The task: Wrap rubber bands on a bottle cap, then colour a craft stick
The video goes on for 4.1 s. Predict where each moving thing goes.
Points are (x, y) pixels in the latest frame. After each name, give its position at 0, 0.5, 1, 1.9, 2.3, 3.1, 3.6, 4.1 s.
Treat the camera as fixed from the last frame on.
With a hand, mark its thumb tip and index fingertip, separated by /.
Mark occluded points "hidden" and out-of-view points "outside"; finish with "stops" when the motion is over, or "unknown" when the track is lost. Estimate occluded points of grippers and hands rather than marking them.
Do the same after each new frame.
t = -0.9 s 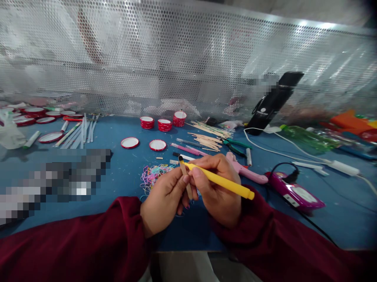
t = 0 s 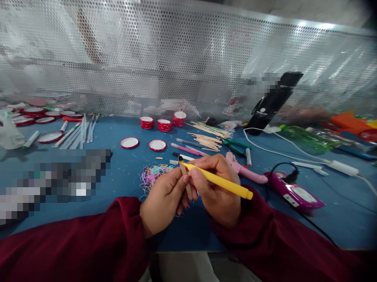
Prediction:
yellow marker pen: (218, 180) (221, 179) (213, 171) (200, 146) (206, 141) (205, 158) (204, 157) (202, 154)
wooden craft stick with black tip: (186, 177) (186, 178) (182, 173) (174, 147) (180, 139) (180, 148) stops
left hand: (193, 173)/(194, 190) (193, 172)/(195, 185) (191, 167)/(190, 182) (186, 143)/(183, 151) (193, 134)/(188, 143) (193, 150)/(190, 156) (193, 151)/(188, 158) (192, 148)/(187, 156)
right hand: (193, 168)/(196, 169) (196, 167)/(198, 167) (192, 162)/(195, 162) (183, 136)/(188, 137) (193, 131)/(194, 134) (187, 149)/(192, 148) (185, 150)/(190, 148) (184, 147)/(189, 146)

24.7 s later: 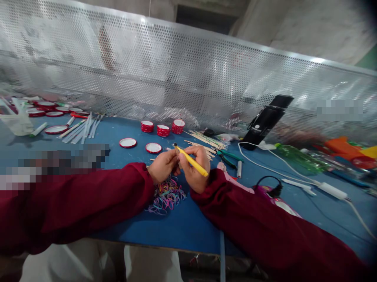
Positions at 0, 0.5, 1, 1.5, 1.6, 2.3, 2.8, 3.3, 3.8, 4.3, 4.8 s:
yellow marker pen: (192, 161) (191, 161) (191, 163) (192, 161) (192, 161) (192, 162) (193, 161) (192, 161) (192, 161) (193, 161) (200, 156)

